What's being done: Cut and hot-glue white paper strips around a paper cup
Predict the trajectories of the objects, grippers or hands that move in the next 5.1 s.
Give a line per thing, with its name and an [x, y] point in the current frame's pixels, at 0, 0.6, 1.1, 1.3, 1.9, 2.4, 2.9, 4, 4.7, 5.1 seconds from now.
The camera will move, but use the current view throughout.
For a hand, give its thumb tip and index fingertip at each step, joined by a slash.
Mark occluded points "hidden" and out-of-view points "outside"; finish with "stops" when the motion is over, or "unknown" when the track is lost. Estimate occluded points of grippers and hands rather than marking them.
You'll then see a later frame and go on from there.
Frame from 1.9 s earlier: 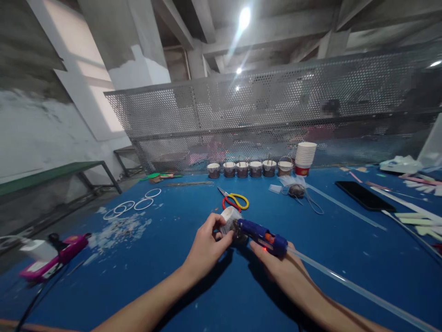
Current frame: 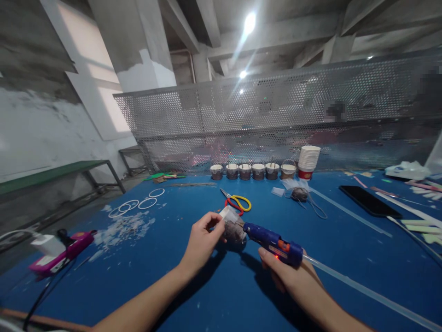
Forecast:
blue hot glue gun: [275, 245] [276, 243] [277, 242] [276, 242] [278, 241] [279, 235] [274, 236] [277, 238] [270, 240] [271, 239]
left hand: [224, 221]/[223, 227] [231, 236]/[232, 237] [235, 233]/[236, 239] [236, 233]/[236, 241] [244, 248]/[237, 230] [202, 222]/[208, 219] [205, 214]/[210, 212] [226, 224]/[229, 228] [229, 220]/[231, 220] [230, 222]/[233, 222]
right hand: [259, 247]/[268, 267] [259, 246]/[269, 267] [259, 245]/[270, 265] [259, 246]/[269, 265] [262, 242]/[269, 264] [262, 238]/[268, 258] [261, 240]/[267, 258] [260, 241]/[265, 262] [253, 244]/[259, 266] [254, 240]/[258, 263]

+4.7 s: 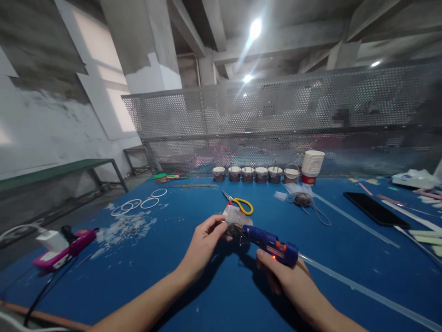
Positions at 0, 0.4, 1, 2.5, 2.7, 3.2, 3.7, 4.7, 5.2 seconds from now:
blue hot glue gun: [272, 245] [273, 244] [272, 244] [275, 249] [275, 248] [274, 247] [282, 245] stops
left hand: [230, 223]/[233, 223] [232, 225]/[235, 225] [234, 230]/[237, 231] [231, 229]/[233, 232] [231, 229]/[234, 232] [229, 229]/[232, 233] [224, 220]/[225, 227] [229, 232]/[224, 239] [239, 246]/[231, 241]
right hand: [254, 248]/[260, 272] [256, 244]/[259, 269] [255, 247]/[267, 275] [258, 252]/[267, 267] [259, 252]/[272, 270] [259, 252]/[276, 272] [263, 247]/[265, 274] stops

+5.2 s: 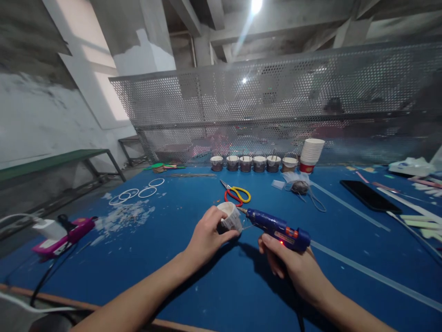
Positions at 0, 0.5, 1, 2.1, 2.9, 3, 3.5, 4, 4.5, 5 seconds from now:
blue hot glue gun: [280, 231] [279, 228] [278, 224] [284, 214] [287, 214] [286, 214] [279, 219] [269, 226] stops
left hand: [236, 232]/[228, 228] [231, 225]/[233, 224] [238, 235]/[241, 220] [220, 229]/[228, 224] [225, 224]/[228, 225] [222, 216]/[221, 221] [219, 210]/[219, 217] [217, 207]/[216, 212] [224, 215]/[216, 220] [222, 220]/[220, 218]
right hand: [261, 232]/[260, 255] [260, 230]/[261, 252] [262, 225]/[263, 246] [268, 217]/[268, 234] [271, 214]/[271, 229] [270, 215]/[271, 231] [264, 221]/[266, 240] [255, 229]/[257, 247] stops

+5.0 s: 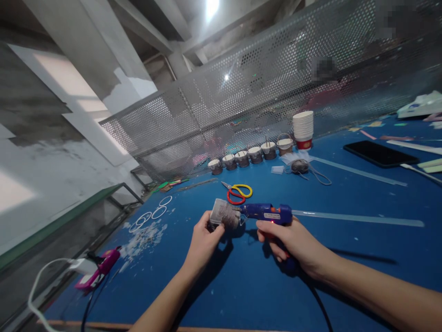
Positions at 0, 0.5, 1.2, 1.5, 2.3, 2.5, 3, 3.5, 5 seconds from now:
short paper cup wrapped with strips: [225, 216] [229, 217] [229, 220] [229, 221] [233, 222] [233, 222] [233, 220] stops
blue hot glue gun: [269, 215] [267, 217] [262, 222] [264, 222] [261, 224] [261, 223] [261, 223] [261, 223] [269, 218]
right hand: [255, 223]/[262, 239] [253, 227]/[260, 244] [248, 231]/[258, 249] [249, 231]/[258, 249] [249, 234]/[262, 249] [249, 232]/[260, 245] [249, 232]/[257, 243] [251, 231]/[253, 242] [253, 227]/[264, 247]

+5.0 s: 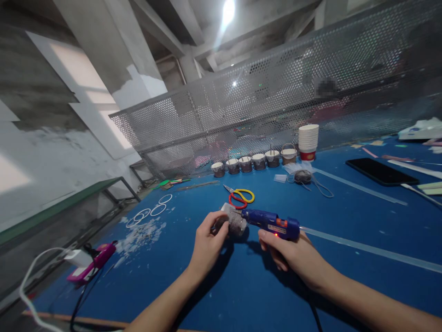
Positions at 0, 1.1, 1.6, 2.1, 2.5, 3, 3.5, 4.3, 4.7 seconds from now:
short paper cup wrapped with strips: [233, 222] [231, 223] [232, 219] [233, 219] [233, 221] [233, 218] [244, 223] [247, 224] [248, 224]
blue hot glue gun: [274, 224] [275, 218] [275, 216] [277, 212] [279, 210] [281, 207] [272, 211] [270, 210] [269, 209]
left hand: [228, 223]/[228, 221] [236, 235]/[232, 223] [237, 229]/[231, 216] [240, 226]/[236, 217] [241, 240]/[235, 214] [227, 225]/[227, 214] [239, 228]/[229, 215] [242, 236]/[231, 222] [241, 235]/[231, 224]
right hand: [257, 231]/[266, 252] [259, 224]/[266, 243] [259, 221]/[266, 240] [262, 217]/[267, 236] [263, 216]/[268, 233] [263, 217]/[262, 218] [257, 223]/[258, 221] [263, 225]/[264, 224] [263, 225]/[267, 226]

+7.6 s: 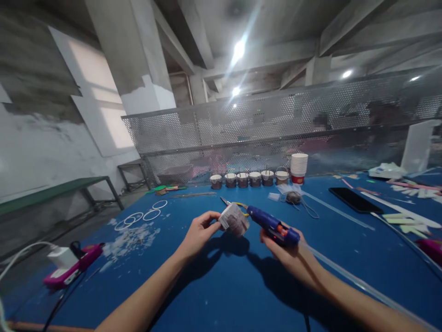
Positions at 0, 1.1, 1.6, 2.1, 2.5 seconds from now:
blue hot glue gun: [274, 228] [268, 247] [264, 250] stops
left hand: [224, 223]/[225, 223] [227, 224]/[230, 225] [230, 228]/[232, 229] stops
right hand: [263, 237]/[264, 241] [254, 253]/[263, 264] [253, 256]/[264, 267] stops

